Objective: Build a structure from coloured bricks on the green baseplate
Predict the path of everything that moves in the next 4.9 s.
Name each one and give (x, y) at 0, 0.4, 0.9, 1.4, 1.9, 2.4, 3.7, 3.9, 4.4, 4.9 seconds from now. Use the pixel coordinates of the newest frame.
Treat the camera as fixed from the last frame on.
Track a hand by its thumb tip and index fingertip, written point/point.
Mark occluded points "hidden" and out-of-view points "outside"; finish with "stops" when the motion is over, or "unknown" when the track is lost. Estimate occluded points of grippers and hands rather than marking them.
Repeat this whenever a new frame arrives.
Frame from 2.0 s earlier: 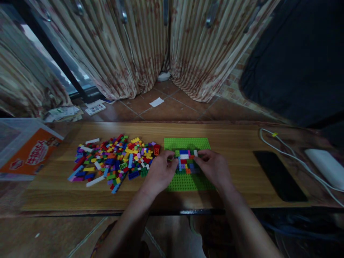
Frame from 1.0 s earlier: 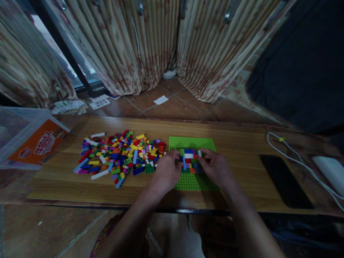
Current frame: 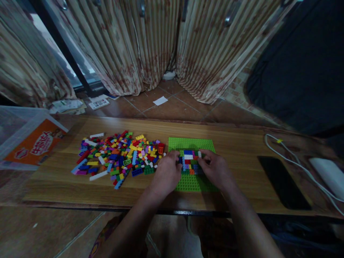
left hand: (178, 165)/(181, 155) (178, 165)/(181, 155) (177, 163)/(180, 155) (177, 163)/(180, 154) (178, 163)/(180, 155) (149, 143)/(150, 138) (115, 141)/(115, 138) (112, 142)/(114, 138) (113, 145)/(115, 143) (117, 146)/(121, 144)
right hand: (198, 157)/(197, 152) (199, 157)/(197, 151) (198, 157)/(196, 152) (203, 153)/(202, 149) (201, 154)/(197, 155) (195, 152)/(192, 151) (149, 164)/(144, 162) (145, 164)/(141, 162) (154, 160)/(148, 159) (153, 164)/(149, 163)

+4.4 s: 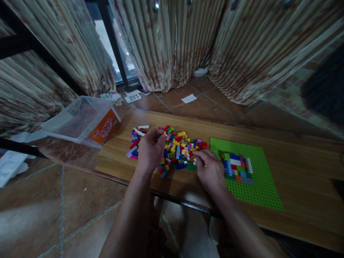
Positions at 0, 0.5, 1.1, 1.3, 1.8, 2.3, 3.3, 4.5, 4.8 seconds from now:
dark green brick: (191, 166) (191, 166) (191, 166) (191, 166) (191, 166) (191, 166) (188, 169) (237, 166) (236, 165)
left hand: (166, 136)/(167, 135) (168, 138)/(170, 136) (175, 139)/(174, 137) (177, 140)/(176, 137) (182, 141)/(183, 139) (181, 141)/(183, 139) (180, 141)/(181, 139) (221, 161)/(224, 160) (225, 165)/(228, 163)
right hand: (198, 157)/(191, 154) (197, 160)/(191, 158) (194, 156)/(191, 159) (218, 151)/(213, 152) (239, 155)/(234, 155) (203, 162)/(201, 164) (192, 171)/(189, 170) (243, 169)/(239, 166) (240, 168)/(239, 166)

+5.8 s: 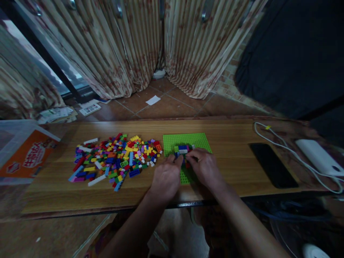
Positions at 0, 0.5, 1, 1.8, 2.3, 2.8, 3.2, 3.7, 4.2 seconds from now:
dark blue brick: (135, 172) (135, 172) (135, 172) (132, 175) (141, 171) (196, 149) (186, 161) stops
left hand: (175, 167)/(182, 159) (173, 165)/(181, 154) (128, 138)/(132, 135) (104, 140)/(108, 138) (119, 142)/(122, 140) (163, 153)/(165, 152) (175, 159)/(179, 158) stops
right hand: (187, 156)/(185, 160) (193, 150)/(190, 152) (189, 151)/(187, 151) (133, 178)/(128, 174) (140, 175)/(135, 172) (199, 148)/(196, 148) (188, 156)/(186, 161) (186, 156)/(189, 160) (193, 155)/(194, 162)

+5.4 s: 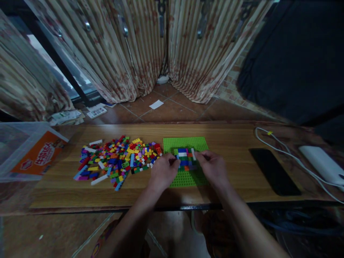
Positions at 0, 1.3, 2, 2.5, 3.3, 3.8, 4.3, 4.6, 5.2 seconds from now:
red square brick: hidden hidden hidden (164, 149) (188, 152) (192, 147) (190, 151) stops
small orange brick: hidden hidden hidden (163, 152) (170, 156) (163, 155) (160, 155) stops
left hand: (178, 160)/(178, 164) (162, 154)/(162, 143) (153, 161)/(158, 156) (163, 153)/(165, 145) (168, 153)/(174, 151) (164, 150)/(168, 150) (162, 150)/(165, 149) stops
right hand: (195, 152)/(196, 160) (175, 156)/(175, 161) (208, 143)/(206, 149) (187, 154)/(185, 152) (189, 155)/(187, 148) (193, 152)/(190, 146) (191, 154)/(187, 149) stops

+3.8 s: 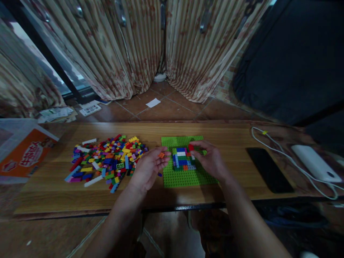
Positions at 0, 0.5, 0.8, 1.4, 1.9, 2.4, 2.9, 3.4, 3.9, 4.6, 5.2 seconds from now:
right hand: (192, 151)/(189, 146) (190, 153)/(186, 149) (191, 153)/(186, 148) (189, 153)/(184, 148) (191, 151)/(187, 144) (188, 152)/(185, 148) (189, 150)/(186, 146) (190, 152)/(187, 149) (190, 152)/(187, 149) (191, 153)/(186, 150) (191, 153)/(185, 151)

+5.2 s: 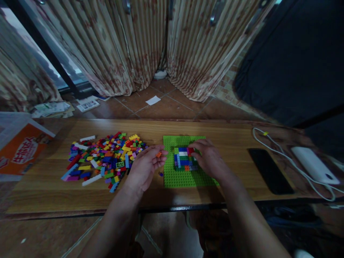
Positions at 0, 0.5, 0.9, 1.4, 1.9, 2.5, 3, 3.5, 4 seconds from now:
small orange brick: (159, 155) (158, 154) (159, 154) (164, 154) (172, 154) (197, 153) (191, 156) stops
left hand: (162, 148)/(164, 148) (162, 148)/(163, 148) (162, 148)/(164, 148) (164, 150)/(168, 149) (173, 153)/(176, 149) (174, 149)/(174, 146) (183, 163)/(185, 153) (187, 167)/(190, 156) (187, 167)/(190, 155)
right hand: (193, 152)/(187, 151) (197, 145)/(193, 142) (191, 148)/(189, 148) (190, 148)/(188, 149) (197, 147)/(195, 146) (199, 156)/(197, 154) (195, 157)/(192, 156) (198, 152)/(196, 152) (192, 153)/(192, 152)

